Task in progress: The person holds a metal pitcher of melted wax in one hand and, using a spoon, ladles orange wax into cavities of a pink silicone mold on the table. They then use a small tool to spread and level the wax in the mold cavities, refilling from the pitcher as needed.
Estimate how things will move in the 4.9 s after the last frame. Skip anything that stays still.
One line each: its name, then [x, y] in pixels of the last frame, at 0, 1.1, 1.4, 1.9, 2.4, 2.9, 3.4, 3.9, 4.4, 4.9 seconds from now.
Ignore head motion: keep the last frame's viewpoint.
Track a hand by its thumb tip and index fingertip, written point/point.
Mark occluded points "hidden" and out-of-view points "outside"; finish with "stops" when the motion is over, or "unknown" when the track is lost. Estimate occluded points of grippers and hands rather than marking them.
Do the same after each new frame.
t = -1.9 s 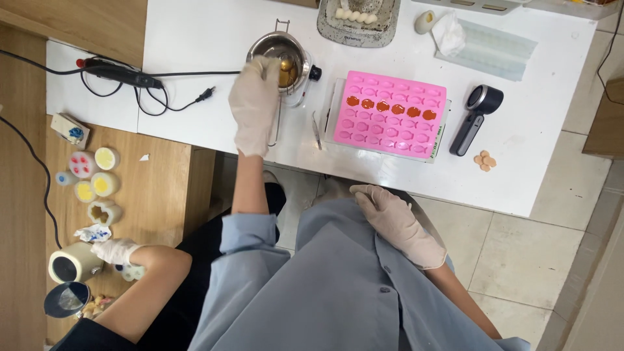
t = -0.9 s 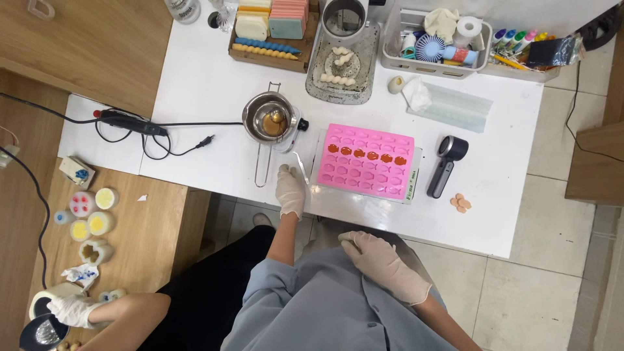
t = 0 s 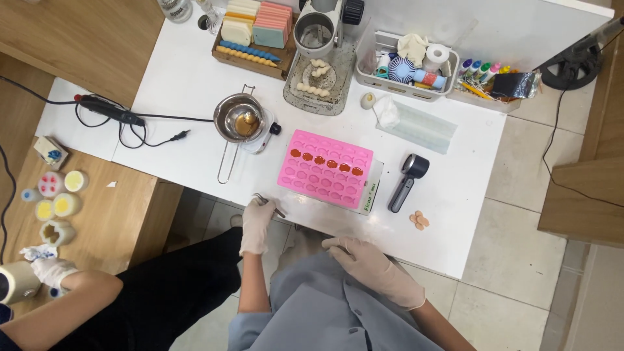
curved metal tweezers: [272, 207] [303, 153] [300, 150] [331, 157] [314, 136] [306, 123] [297, 122] [287, 121] [281, 120] [280, 121]
left hand: [273, 202]/[270, 207] [332, 205]/[334, 205] [326, 206]/[332, 201] [278, 161]/[277, 153] [283, 151]/[291, 144] [286, 152]/[292, 142] [290, 147]/[296, 135] stops
right hand: [333, 252]/[327, 243] [345, 202]/[337, 193] [350, 203]/[342, 203] [379, 192]/[373, 190] [357, 169]/[354, 167] [345, 161]/[347, 155] [337, 157]/[340, 152] [328, 154]/[330, 148] [326, 153]/[327, 148] [325, 156]/[325, 151]

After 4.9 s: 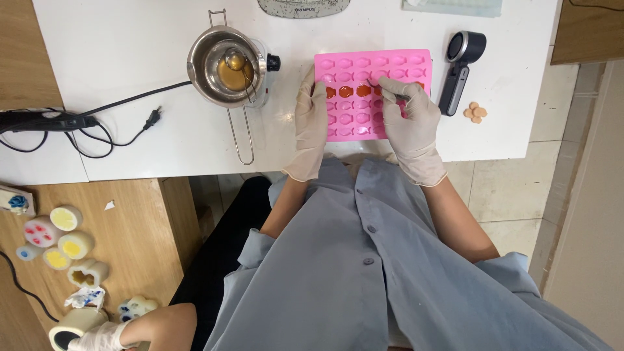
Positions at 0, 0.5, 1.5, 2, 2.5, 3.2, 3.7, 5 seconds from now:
curved metal tweezers: [392, 93] [389, 93] [386, 97] [398, 102] [402, 102] [405, 101] [344, 90] [209, 22]
left hand: [322, 86]/[319, 64] [322, 86]/[319, 65] [321, 86]/[318, 65] [322, 86]/[318, 65] [320, 85]/[315, 63] [234, 87]/[288, 52] [155, 138]/[196, 89] [101, 159]/[137, 121]
right hand: [387, 92]/[389, 85] [384, 93]/[387, 87] [384, 100]/[382, 89] [389, 98]/[388, 91] [397, 100]/[397, 91] [407, 98]/[408, 90] [350, 83]/[341, 74] [198, 20]/[212, 20]

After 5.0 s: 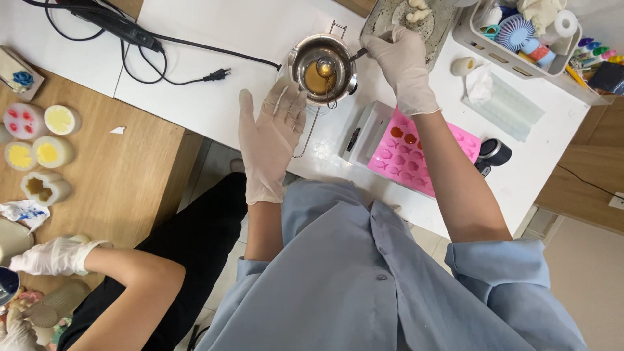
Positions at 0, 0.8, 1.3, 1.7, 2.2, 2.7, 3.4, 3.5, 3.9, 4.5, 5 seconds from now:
curved metal tweezers: [371, 46] [374, 56] [378, 45] [414, 70] [462, 149] [486, 175] [479, 178] [479, 179] [475, 178] [486, 184] [523, 201]
left hand: [241, 93]/[285, 82] [250, 91]/[293, 81] [247, 92]/[291, 78] [290, 91]/[367, 76] [400, 95]/[486, 114] [464, 123]/[528, 143] [454, 139]/[522, 152] [457, 151]/[522, 148] [447, 135]/[515, 151] [443, 143]/[502, 147] [423, 159]/[419, 173]
right hand: [365, 40]/[372, 46] [373, 59]/[378, 54] [378, 50]/[380, 37] [448, 64]/[435, 63] [467, 162]/[468, 152] [472, 179]/[489, 167] [469, 182]/[480, 176] [471, 182]/[484, 176] [468, 183]/[479, 176] [479, 183]/[487, 177] [515, 194]/[523, 198]

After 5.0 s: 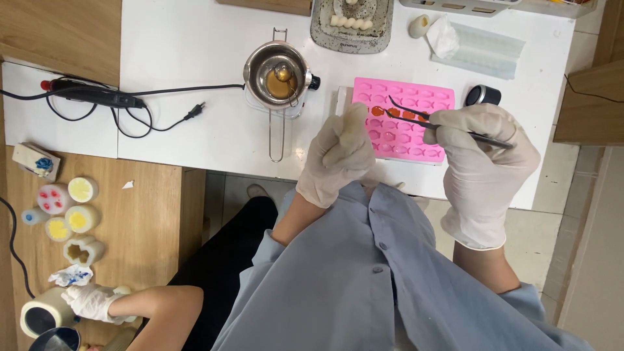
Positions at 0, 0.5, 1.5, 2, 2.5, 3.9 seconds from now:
curved metal tweezers: [447, 128] [453, 132] [441, 143] [426, 139] [426, 143] [417, 142]
left hand: [346, 122]/[346, 136] [356, 98]/[383, 119] [366, 100]/[364, 152] [381, 123]/[370, 157] [378, 120]/[354, 160] [384, 122]/[385, 146]
right hand: [438, 123]/[443, 125] [445, 128]/[449, 128] [420, 137]/[430, 148] [418, 138]/[430, 143] [416, 139]/[428, 143] [403, 151]/[417, 143]

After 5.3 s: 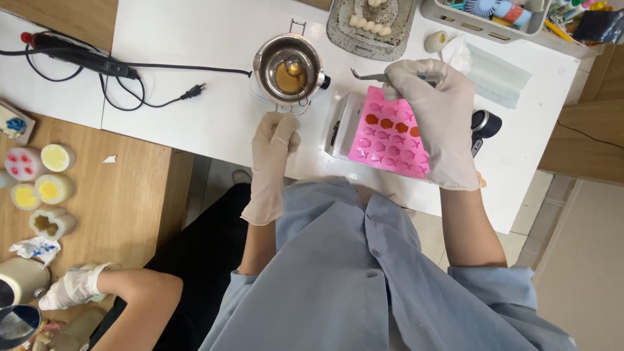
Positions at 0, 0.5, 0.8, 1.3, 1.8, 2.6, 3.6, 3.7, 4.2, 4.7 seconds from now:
curved metal tweezers: [390, 77] [344, 49] [334, 46] [330, 47] [332, 47] [387, 44] [514, 150] [516, 148] [491, 145] [487, 146]
left hand: [289, 118]/[293, 125] [280, 120]/[277, 114] [279, 120]/[288, 116] [279, 117]/[292, 117] [277, 118]/[291, 117] [282, 119]/[291, 117] [338, 139]/[325, 117] [353, 150]/[338, 127] [389, 190]/[372, 169] [380, 171]/[367, 148]
right hand: [394, 73]/[395, 74] [340, 46]/[348, 49] [330, 44]/[337, 46] [327, 42]/[334, 44] [327, 39]/[331, 37] [382, 40]/[387, 37] [513, 149]/[509, 140] [513, 146]/[511, 138] [484, 148]/[482, 138] [482, 148]/[484, 137]

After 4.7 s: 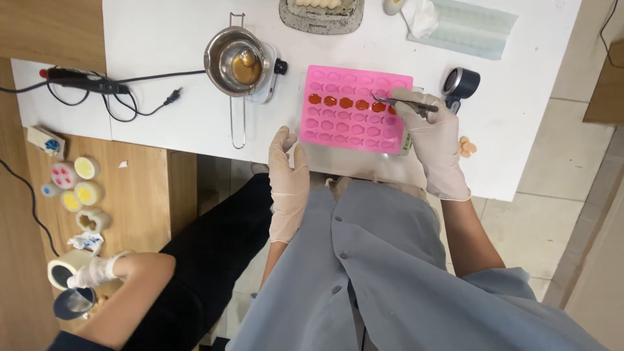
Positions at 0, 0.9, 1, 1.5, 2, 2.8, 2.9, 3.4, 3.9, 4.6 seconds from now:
curved metal tweezers: [405, 103] [352, 109] [358, 111] [350, 112] [348, 114] [349, 106] [348, 106] [348, 108] [347, 108] [344, 117]
left hand: [299, 149]/[284, 128] [280, 116]/[269, 92] [282, 116]/[270, 91] [291, 119]/[278, 96] [290, 116]/[279, 93] [289, 117]/[281, 97] stops
right hand: [399, 107]/[399, 94] [346, 110]/[349, 101] [354, 109]/[350, 103] [365, 107]/[354, 105] [360, 111]/[351, 109] [366, 94]/[351, 102] [365, 93]/[350, 103] [361, 95]/[349, 105] [359, 96]/[348, 104] [355, 102]/[344, 112]

